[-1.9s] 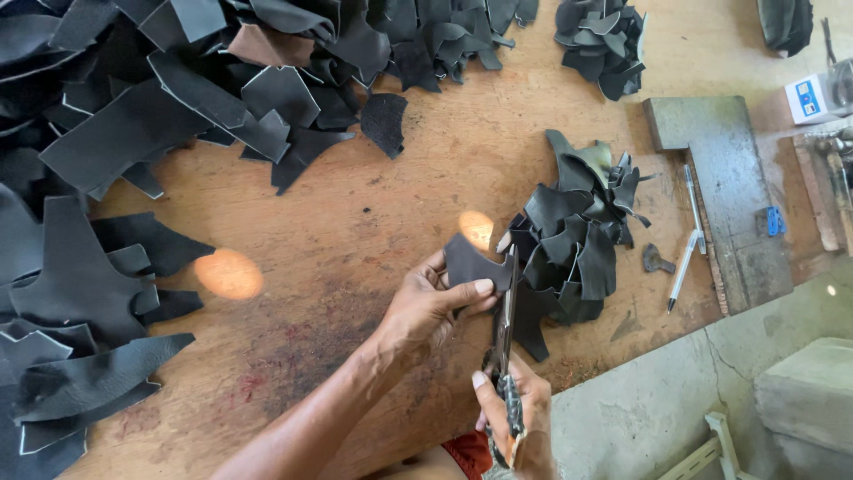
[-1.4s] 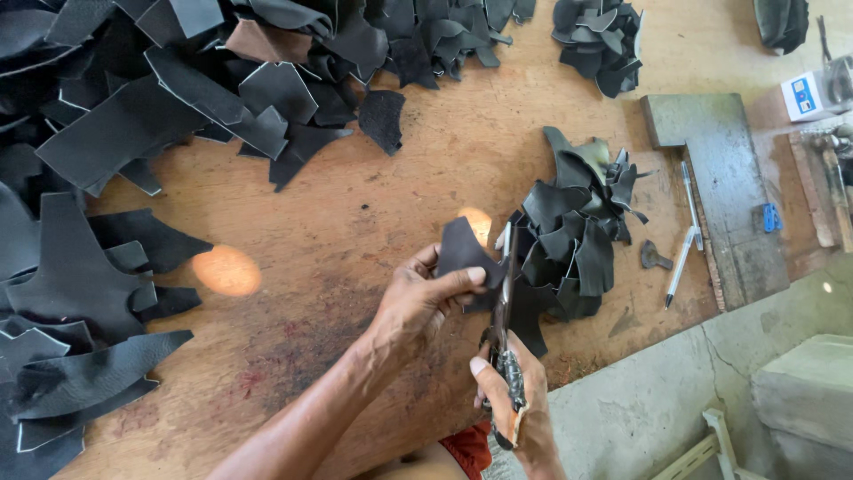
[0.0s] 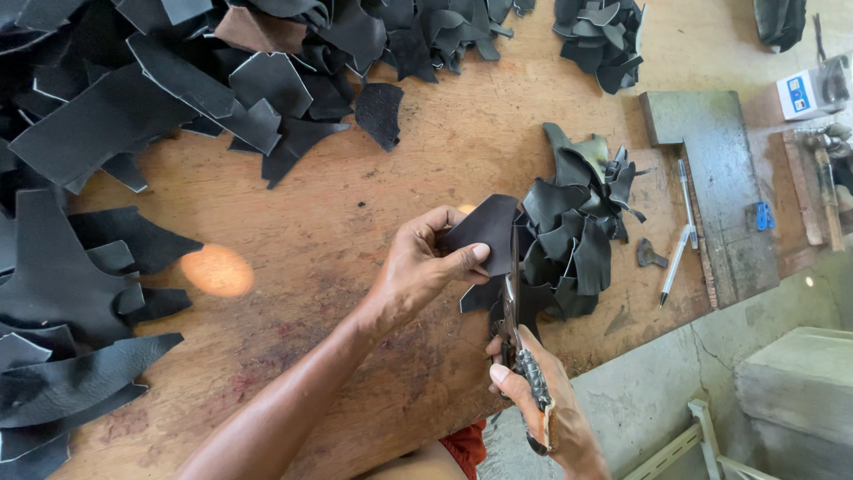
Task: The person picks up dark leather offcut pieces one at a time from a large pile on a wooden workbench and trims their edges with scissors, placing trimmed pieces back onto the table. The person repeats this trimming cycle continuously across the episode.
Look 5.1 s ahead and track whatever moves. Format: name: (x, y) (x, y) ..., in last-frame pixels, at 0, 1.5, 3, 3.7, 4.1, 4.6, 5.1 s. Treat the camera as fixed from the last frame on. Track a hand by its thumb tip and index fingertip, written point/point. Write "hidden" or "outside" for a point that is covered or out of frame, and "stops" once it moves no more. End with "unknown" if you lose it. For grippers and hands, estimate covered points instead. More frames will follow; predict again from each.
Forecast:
left hand: (484, 249)/(483, 231) (492, 257)/(490, 238) (495, 253)/(494, 236) (495, 254)/(492, 237) (494, 256)/(492, 241) stops
right hand: (494, 366)/(491, 351) (498, 369)/(499, 363) (509, 373)/(501, 357) (503, 368)/(503, 365) stops

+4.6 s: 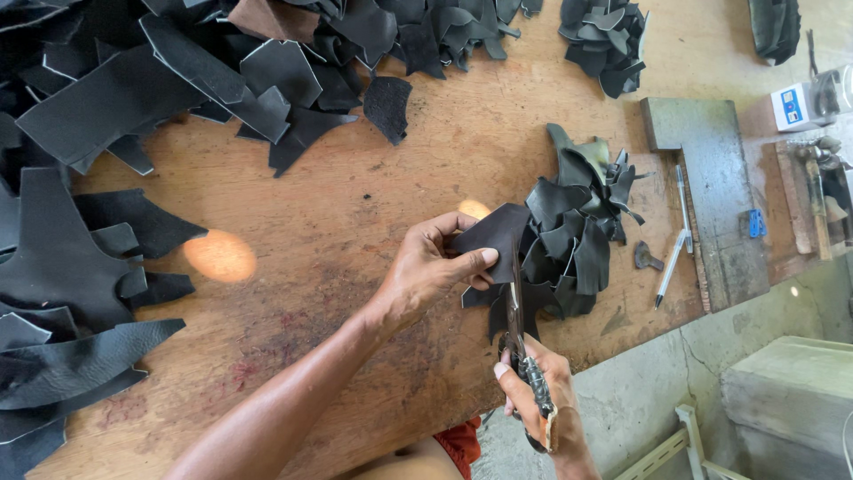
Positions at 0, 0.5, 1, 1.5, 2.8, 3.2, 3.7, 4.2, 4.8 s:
dark leather piece: (494, 240) (495, 240) (509, 254) (510, 255) (506, 261) (512, 261) (510, 259) (504, 262) (495, 269)
left hand: (493, 254)/(491, 240) (495, 250)/(496, 242) (506, 266)/(510, 261) (505, 264)/(512, 259) (503, 254)/(505, 249) (505, 253)/(511, 255) (500, 248)/(511, 251) (498, 251)/(510, 252) (493, 260)/(506, 261)
right hand: (498, 364)/(501, 371) (493, 365)/(497, 368) (511, 358)/(500, 324) (510, 361)/(504, 345) (494, 360)/(488, 351) (491, 346)/(484, 320) (494, 345)/(487, 310) (498, 350)/(494, 342) (506, 361)/(507, 366)

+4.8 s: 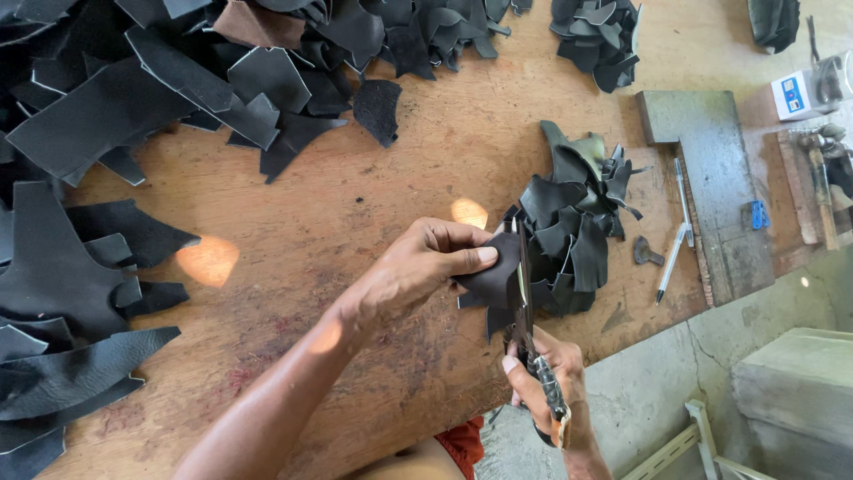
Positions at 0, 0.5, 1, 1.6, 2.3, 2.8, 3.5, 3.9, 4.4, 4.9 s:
large metal scissors: (525, 333) (510, 332) (511, 329) (514, 319) (512, 315) (516, 325) (517, 327) stops
dark leather piece: (493, 267) (489, 252) (485, 228) (492, 228) (497, 230) (502, 234) (500, 234) (501, 239) stops
left hand: (492, 257)/(504, 258) (477, 262)/(480, 247) (483, 241)/(489, 227) (489, 236)/(499, 229) (492, 240)/(498, 237) (497, 244)/(504, 237) (500, 249)/(507, 250) (499, 250)/(507, 252) (505, 250)/(502, 263) (502, 257)/(499, 263)
right hand: (506, 359)/(507, 363) (486, 349)/(489, 354) (487, 360)/(485, 346) (487, 348)/(486, 321) (488, 346)/(488, 337) (493, 349)/(490, 348) (494, 351)/(491, 349) (495, 351)/(491, 346) (498, 350)/(497, 349) (498, 357)/(497, 356)

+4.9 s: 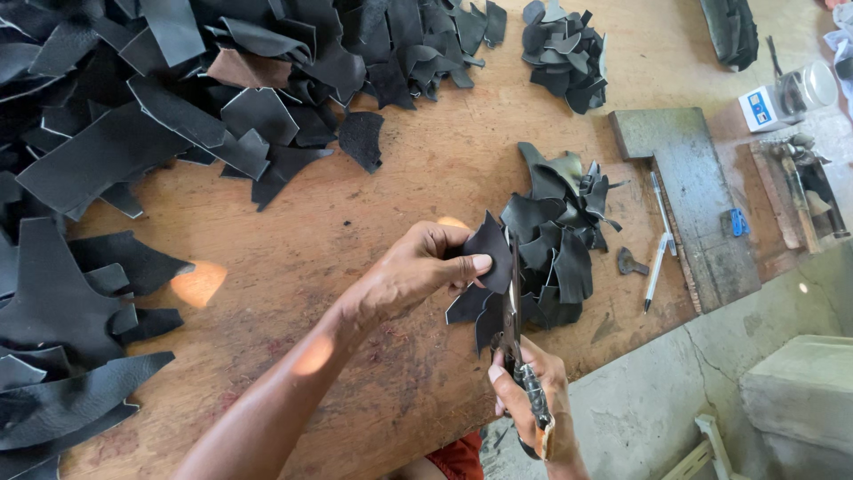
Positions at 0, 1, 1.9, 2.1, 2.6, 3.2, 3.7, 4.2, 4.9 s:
dark leather piece: (489, 252) (481, 258) (486, 257) (487, 259) (488, 265) (491, 252) (503, 248) (508, 248) (510, 249)
left hand: (490, 267)/(487, 273) (483, 262)/(482, 250) (489, 261)/(489, 249) (488, 262)/(488, 250) (477, 287)/(476, 270) (477, 266)/(477, 225) (491, 264)/(492, 218) (496, 267)/(500, 221) (500, 266)/(505, 218)
right hand: (492, 366)/(492, 366) (480, 369)/(481, 373) (492, 361)/(492, 366) (493, 365)/(492, 368) (476, 360)/(478, 364) (470, 367)/(468, 365) (491, 365)/(485, 335) (493, 359)/(493, 326) (498, 363)/(493, 340)

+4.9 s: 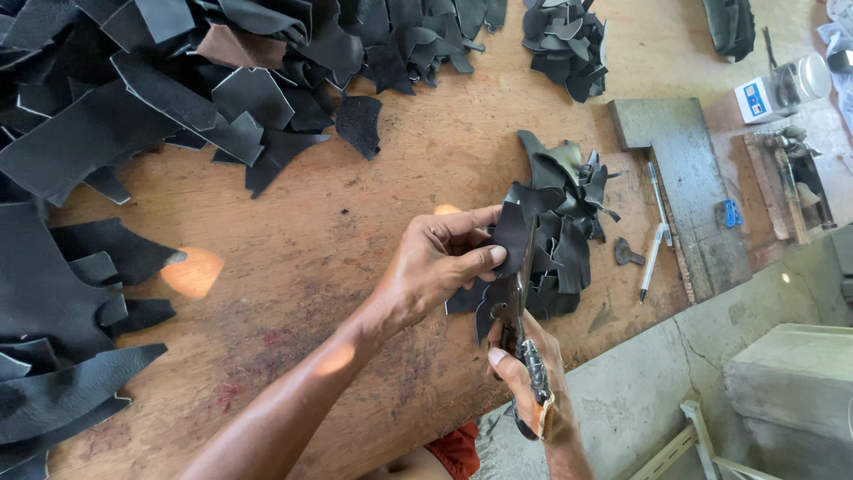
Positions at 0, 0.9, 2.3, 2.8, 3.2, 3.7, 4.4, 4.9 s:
dark leather piece: (509, 239) (506, 241) (500, 256) (497, 262) (503, 270) stops
left hand: (499, 255)/(504, 207) (496, 249)/(500, 241) (496, 260)/(499, 257) (494, 261)/(490, 254) (498, 266)/(496, 261) (500, 264)/(496, 259) (497, 267)/(493, 264) (489, 271)/(491, 269)
right hand: (496, 352)/(491, 329) (489, 351)/(488, 347) (502, 355)/(501, 357) (498, 360)/(500, 361) (499, 359)/(488, 329) (499, 356)/(493, 304) (499, 362)/(489, 338) (491, 360)/(483, 349)

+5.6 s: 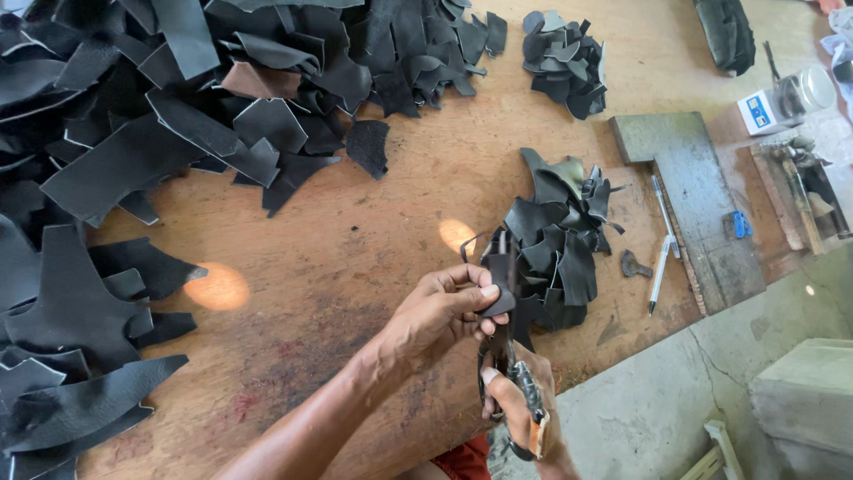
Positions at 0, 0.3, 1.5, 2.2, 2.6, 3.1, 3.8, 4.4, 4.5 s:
large metal scissors: (504, 347) (496, 350) (495, 343) (479, 348) (471, 349) (480, 370) (504, 359) (654, 404) (613, 401)
dark leather piece: (497, 285) (486, 293) (463, 280) (407, 292) (391, 292) (379, 278) (344, 274) stops
thin dark leather strip: (471, 245) (467, 245) (451, 245) (448, 262) (448, 262) (448, 262) (458, 270) hidden hidden
left hand: (493, 286)/(493, 287) (485, 279)/(481, 289) (433, 305)/(466, 267) (412, 279)/(422, 274) (387, 284)/(402, 277) (377, 282)/(387, 263) (433, 282)/(433, 275) (494, 407)/(523, 401) (469, 357)/(488, 342)
right hand: (489, 371)/(484, 372) (478, 374)/(476, 379) (478, 366)/(485, 385) (465, 372)/(464, 380) (454, 374)/(450, 378) (456, 388)/(454, 390) (478, 376)/(475, 382) (595, 426)/(597, 418) (569, 415)/(571, 409)

